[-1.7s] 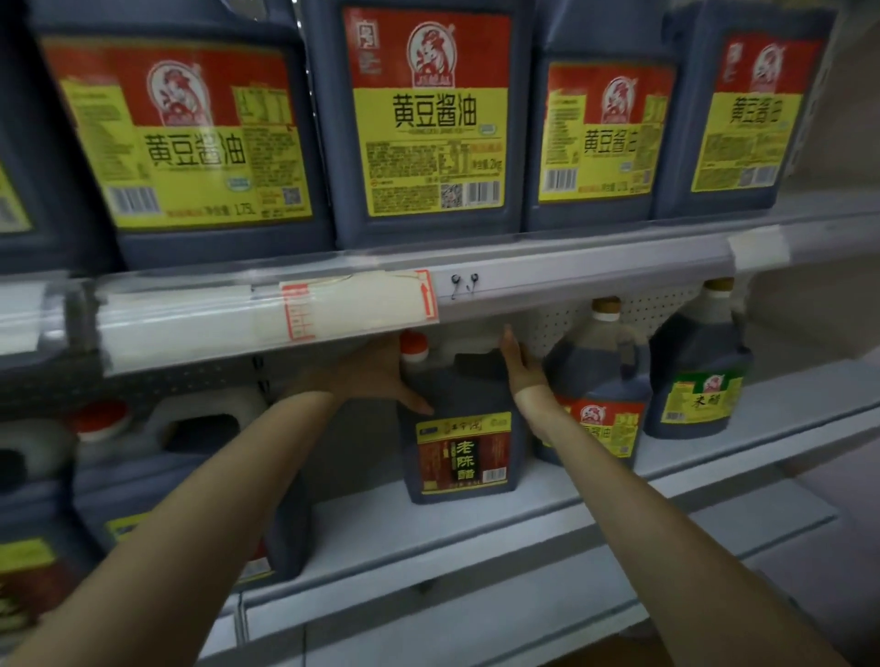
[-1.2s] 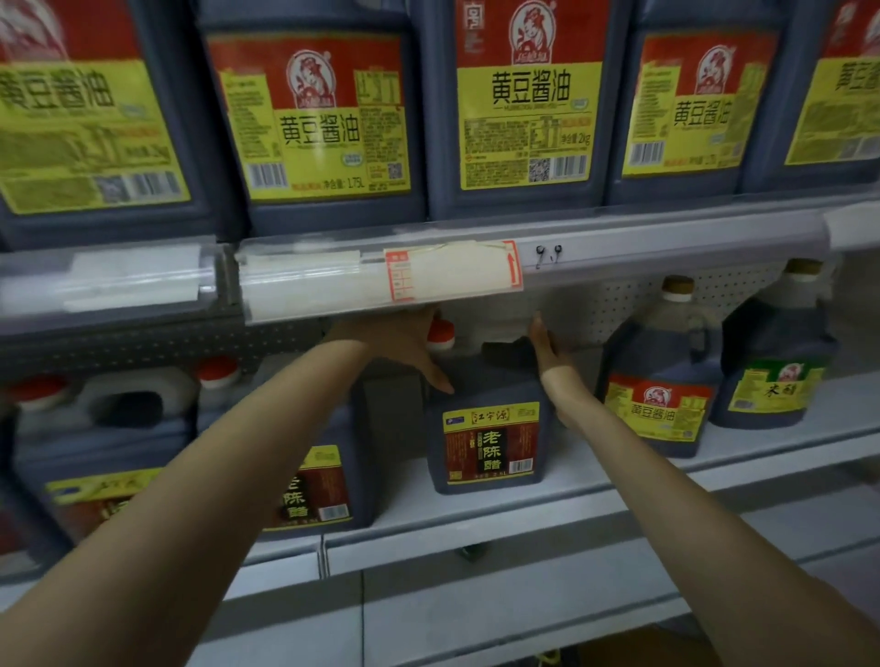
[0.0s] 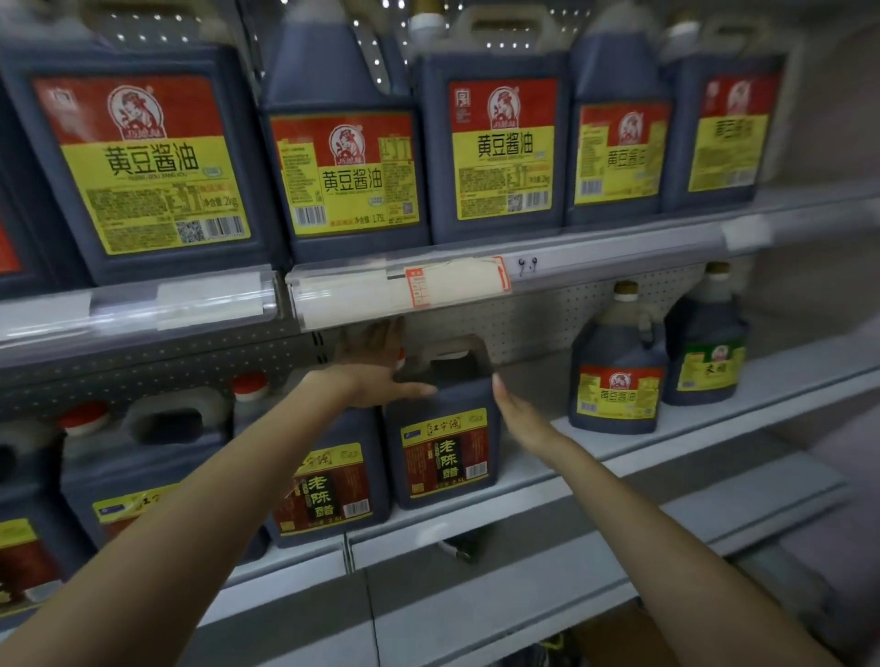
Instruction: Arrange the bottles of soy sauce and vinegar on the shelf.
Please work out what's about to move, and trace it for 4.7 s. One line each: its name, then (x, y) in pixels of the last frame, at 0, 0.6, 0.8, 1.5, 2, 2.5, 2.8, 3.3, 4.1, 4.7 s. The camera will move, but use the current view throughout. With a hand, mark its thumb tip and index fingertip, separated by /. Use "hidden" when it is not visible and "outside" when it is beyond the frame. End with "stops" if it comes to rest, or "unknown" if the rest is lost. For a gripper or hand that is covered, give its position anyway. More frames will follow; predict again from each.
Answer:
soy sauce bottle with red and yellow label: (619, 369) (619, 369) (619, 369) (619, 369) (596, 375) (544, 392) stops
left hand: (435, 386)/(403, 306) (573, 331)/(545, 274) (592, 324)/(560, 279) (631, 327)/(612, 301) (626, 334)/(603, 319) (578, 351)/(545, 326) (550, 361)/(528, 335) (552, 355)/(531, 336) (562, 333)/(530, 304) (713, 335)/(679, 289)
right hand: (495, 375)/(486, 389) (638, 337)/(616, 360) (671, 314)/(650, 329) (663, 298)/(639, 326) (636, 308)/(607, 348) (580, 324)/(555, 352) (568, 328)/(543, 358) (567, 332)/(539, 366) (614, 345)/(603, 360) (764, 331)/(748, 341)

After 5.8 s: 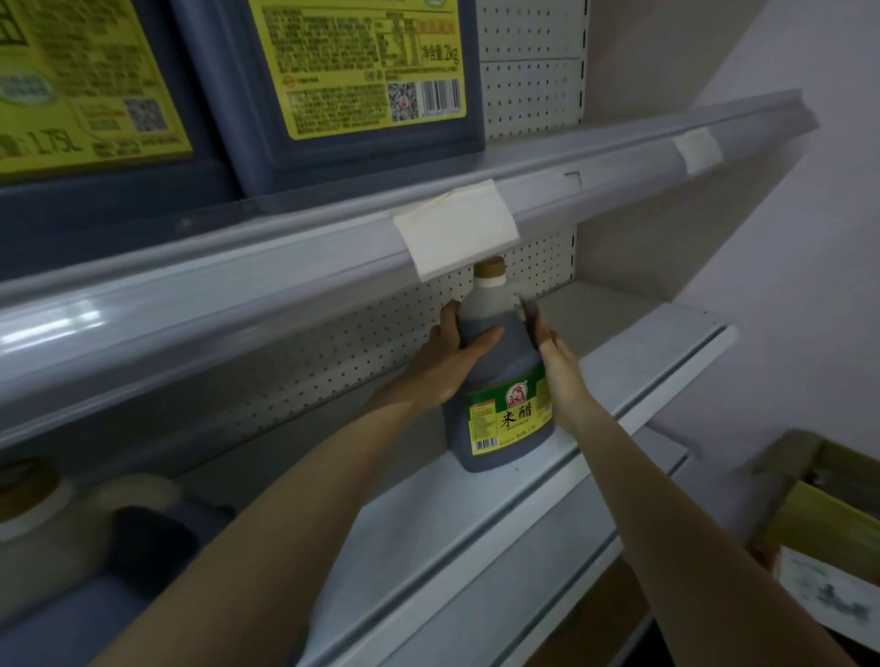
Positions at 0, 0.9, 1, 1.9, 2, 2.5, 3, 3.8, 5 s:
rice vinegar bottle with green label: (498, 378) (456, 409) (444, 416) (368, 475) (363, 479) (342, 502) stops
left hand: (511, 327)/(474, 306) (465, 364)/(432, 333) (451, 375)/(415, 336) (350, 451)/(322, 372) (342, 455)/(312, 377) (306, 488)/(272, 400) outside outside outside
right hand: (532, 318)/(518, 328) (496, 349)/(482, 359) (482, 356)/(467, 367) (401, 404)/(405, 402) (396, 407)/(400, 405) (369, 430)/(386, 423) outside/(215, 489) outside/(39, 580) outside

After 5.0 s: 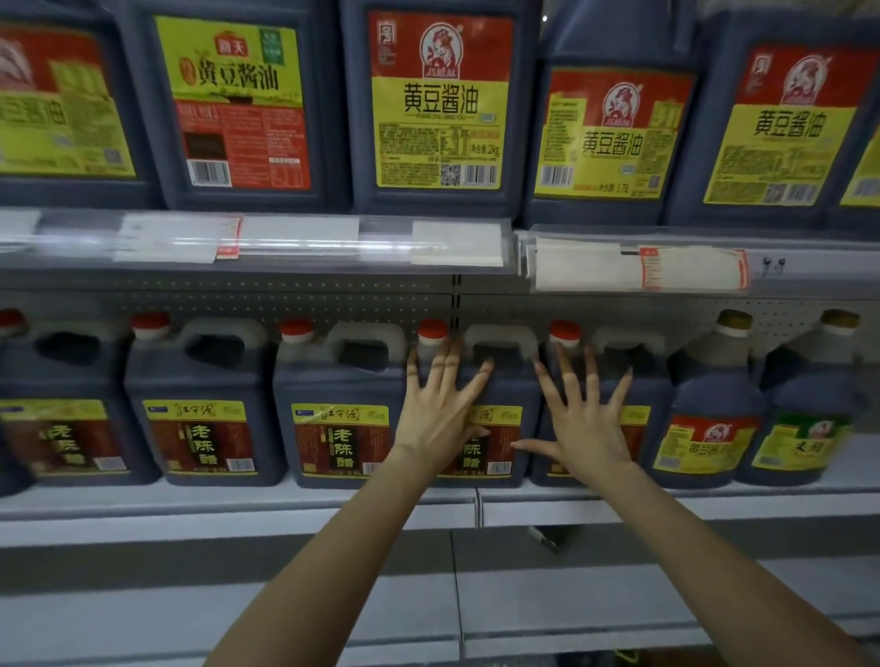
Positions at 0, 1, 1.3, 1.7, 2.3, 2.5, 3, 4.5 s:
dark vinegar jug with red cap: (206, 408) (206, 408) (206, 408) (225, 409) (223, 416) (225, 416) (224, 416) (210, 417)
dark vinegar jug with red cap: (72, 406) (72, 406) (72, 406) (72, 406) (72, 406) (72, 406) (72, 406) (46, 423)
left hand: (491, 417)/(490, 346) (315, 427)/(298, 355) (236, 373)/(211, 303) (247, 352)/(266, 307) (254, 350)/(263, 312) (256, 349)/(250, 299) (258, 342)/(243, 298) (45, 325)/(49, 271)
right hand: (510, 434)/(542, 352) (354, 458)/(356, 362) (325, 456)/(332, 354) (265, 428)/(283, 328) (278, 431)/(288, 329) (277, 436)/(311, 338) (254, 431)/(280, 330) (21, 429)/(96, 328)

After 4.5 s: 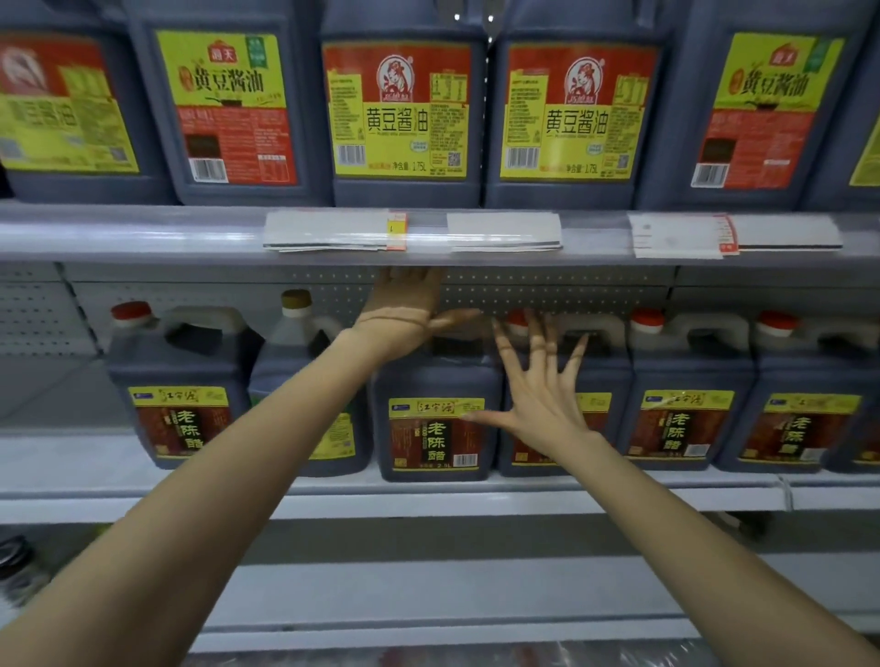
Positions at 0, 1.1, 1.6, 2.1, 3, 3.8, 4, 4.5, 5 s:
dark vinegar jug with red cap: (186, 392) (186, 392) (186, 392) (186, 392) (198, 395) (194, 408) (192, 409) (182, 412) (182, 412)
left hand: (470, 315)/(441, 266) (322, 340)/(315, 325) (329, 340)/(321, 329) (300, 324)/(285, 293) (244, 335)/(209, 330) (252, 339)/(217, 334) (241, 340)/(220, 310) (296, 463)/(204, 399) (297, 447)/(209, 392)
right hand: (461, 409)/(497, 319) (377, 416)/(400, 320) (377, 417)/(399, 321) (321, 417)/(354, 327) (264, 421)/(274, 332) (275, 455)/(277, 346) (303, 477)/(309, 373) (333, 448)/(419, 370) (347, 433)/(417, 376)

